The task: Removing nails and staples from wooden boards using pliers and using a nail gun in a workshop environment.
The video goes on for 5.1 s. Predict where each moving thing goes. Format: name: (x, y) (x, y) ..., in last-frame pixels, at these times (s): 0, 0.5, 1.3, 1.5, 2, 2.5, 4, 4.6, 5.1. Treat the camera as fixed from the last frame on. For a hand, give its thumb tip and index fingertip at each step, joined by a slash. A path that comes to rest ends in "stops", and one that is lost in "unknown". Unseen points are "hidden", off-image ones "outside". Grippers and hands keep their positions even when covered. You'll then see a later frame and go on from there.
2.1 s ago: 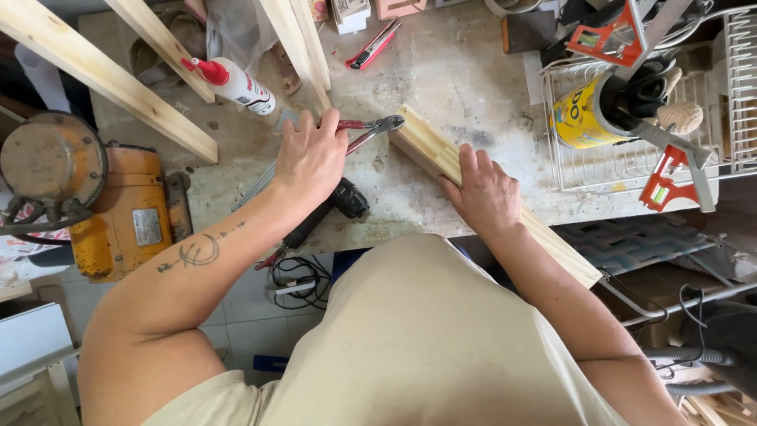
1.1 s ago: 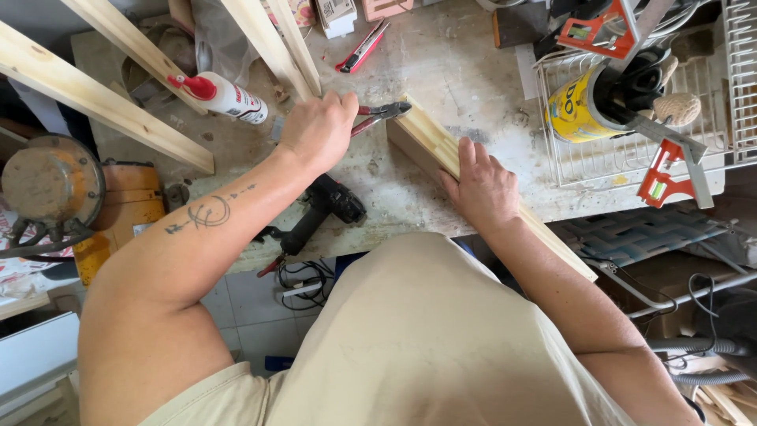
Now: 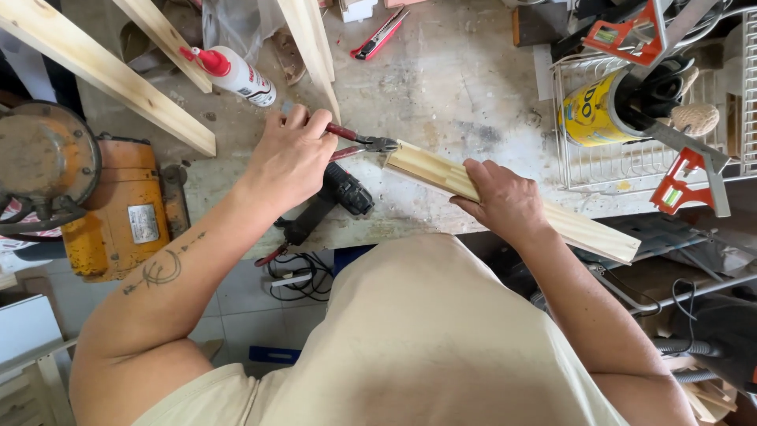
red-handled cutting pliers: (355, 143) (363, 140) (380, 128) (384, 132) (359, 139) (366, 153) (354, 161) (359, 164) (350, 190)
left hand: (327, 150)/(326, 147) (320, 123)/(328, 119) (367, 79)/(351, 84) (364, 78)/(344, 94) (335, 133)/(321, 136) (336, 145)/(329, 148) (323, 161)/(321, 163) (322, 165)/(315, 168) (324, 226)/(327, 214)
right hand: (453, 200)/(466, 169) (457, 206)/(468, 176) (456, 204)/(468, 177) (455, 204)/(466, 176) (452, 203)/(463, 175) (451, 204)/(463, 175) (411, 197)/(419, 166) (409, 192)/(419, 165) (416, 209)/(415, 161)

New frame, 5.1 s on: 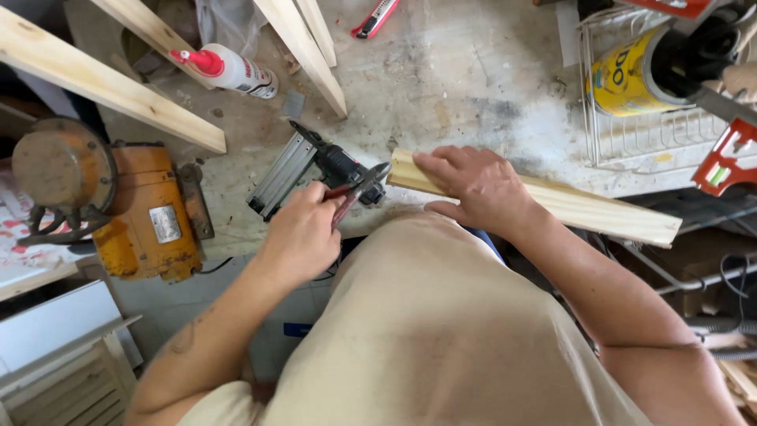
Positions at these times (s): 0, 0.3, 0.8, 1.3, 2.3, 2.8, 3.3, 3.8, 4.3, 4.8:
red-handled cutting pliers: (356, 189) (361, 203) (357, 208) (359, 203) (345, 191) (350, 195) (351, 197) (355, 174) (343, 125) (348, 143)
wooden frame with plywood panel: (535, 200) (538, 202) (543, 196) (547, 194) (544, 195) (543, 197) (542, 201) (539, 192) (518, 165) (513, 169)
left hand: (331, 229)/(335, 215) (354, 248)/(351, 228) (367, 255)/(354, 227) (367, 252)/(362, 244) (366, 235)/(380, 238) (347, 241)/(348, 228) (344, 238)/(348, 231) (339, 205)/(340, 216) (326, 165)/(322, 175) (332, 169)/(333, 170)
right hand: (425, 206)/(421, 156) (457, 214)/(458, 167) (462, 211)/(466, 179) (465, 205)/(470, 174) (463, 207)/(470, 175) (464, 210)/(468, 177) (463, 213)/(467, 180) (465, 198)/(467, 164) (481, 150)/(488, 124) (478, 151)/(490, 138)

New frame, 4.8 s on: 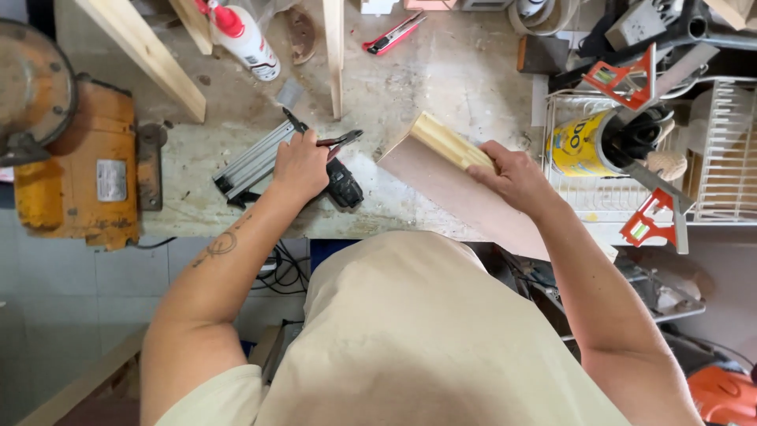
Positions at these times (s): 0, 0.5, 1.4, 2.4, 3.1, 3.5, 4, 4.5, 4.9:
red-handled cutting pliers: (334, 143) (341, 124) (341, 124) (341, 124) (341, 124) (341, 124) (339, 126) (354, 126) (349, 165)
wooden frame with plywood panel: (494, 192) (493, 212) (500, 210) (500, 201) (486, 203) (508, 179) (506, 131) (496, 132) (474, 132)
left hand: (320, 161)/(319, 163) (384, 186)/(390, 131) (409, 175)/(418, 136) (408, 164)/(417, 126) (397, 157)/(410, 122) (456, 94)/(478, 53) (346, 150)/(332, 123) (356, 136)/(342, 132) (349, 180)/(348, 196)
right hand: (469, 170)/(478, 162) (449, 199)/(468, 188) (517, 247)/(542, 213) (568, 260)/(605, 243) (559, 266)/(587, 248) (545, 273)/(571, 264) (495, 230)/(520, 235) (471, 234)/(522, 193) (497, 186)/(459, 184)

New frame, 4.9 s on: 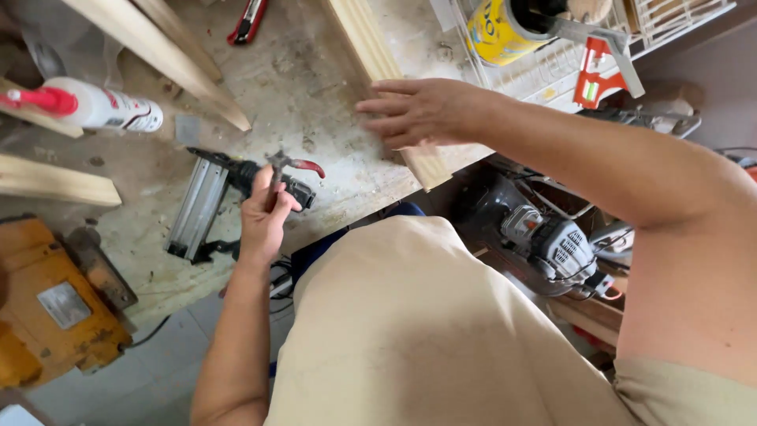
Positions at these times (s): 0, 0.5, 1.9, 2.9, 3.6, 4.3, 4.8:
red-handled cutting pliers: (284, 172) (301, 245) (349, 219) (345, 237) (352, 239) (347, 241) (344, 237)
wooden frame with plywood panel: (381, 77) (360, 82) (360, 65) stops
left hand: (284, 192)/(294, 207) (318, 266)/(314, 242) (318, 245)/(328, 249) (365, 247)/(350, 257) (345, 263)/(351, 277) (370, 252)/(354, 272) (341, 273)/(341, 269)
right hand: (433, 119)/(392, 139) (379, 137)/(367, 135) (353, 145)/(361, 138) (355, 139)/(359, 136) (359, 142)/(359, 137) (349, 140)/(347, 138) (356, 143)/(354, 138)

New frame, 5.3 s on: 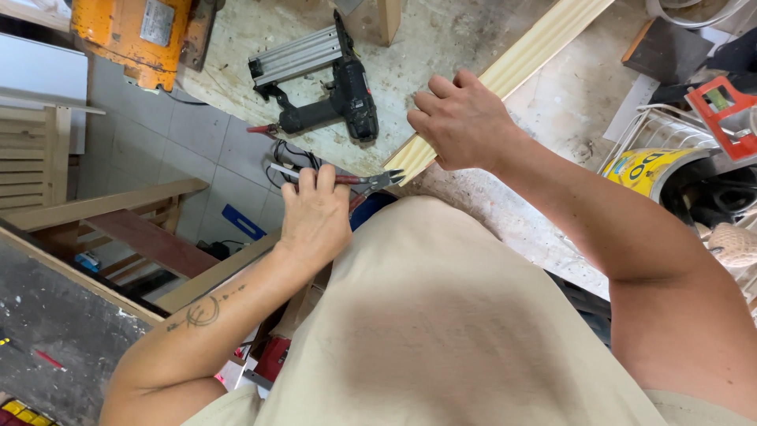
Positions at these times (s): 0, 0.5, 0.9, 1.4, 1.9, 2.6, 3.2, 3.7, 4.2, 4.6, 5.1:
wooden frame with plywood panel: (504, 79) (502, 77) (514, 74) (547, 63) (549, 61) (550, 61) (553, 65) (550, 66) (552, 63) (550, 63) (553, 69)
left hand: (333, 205)/(333, 203) (343, 220)/(344, 220) (340, 196)/(337, 183) (349, 209)/(343, 197) (353, 213)/(346, 207) (363, 211)/(353, 197) (354, 197)/(353, 176) (356, 211)/(345, 181) (356, 179)/(336, 171) (345, 193)/(339, 192) (340, 189)/(339, 187)

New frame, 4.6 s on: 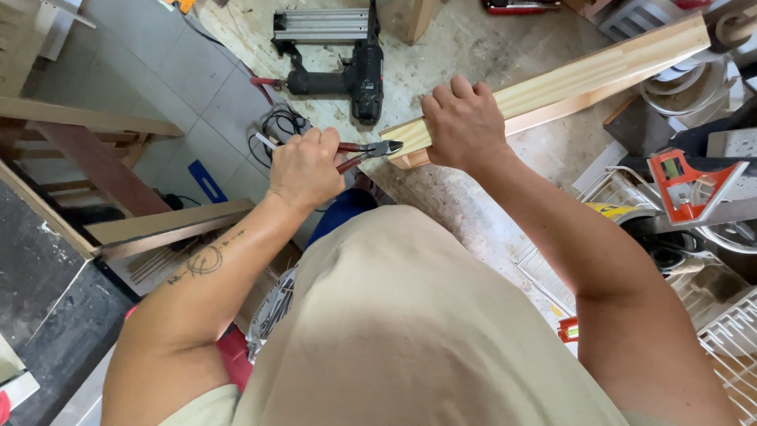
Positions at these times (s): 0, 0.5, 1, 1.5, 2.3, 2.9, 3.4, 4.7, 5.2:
red-handled cutting pliers: (360, 153) (361, 151) (345, 161) (351, 159) (349, 164) (350, 159) (361, 152) (362, 160) (360, 159)
left hand: (333, 156)/(327, 152) (330, 147)/(330, 144) (324, 177)/(312, 169) (323, 172)/(307, 180) (329, 183)/(307, 189) (322, 174)/(313, 180) (322, 166)/(328, 168) (330, 175)/(327, 166) (331, 165)/(326, 168)

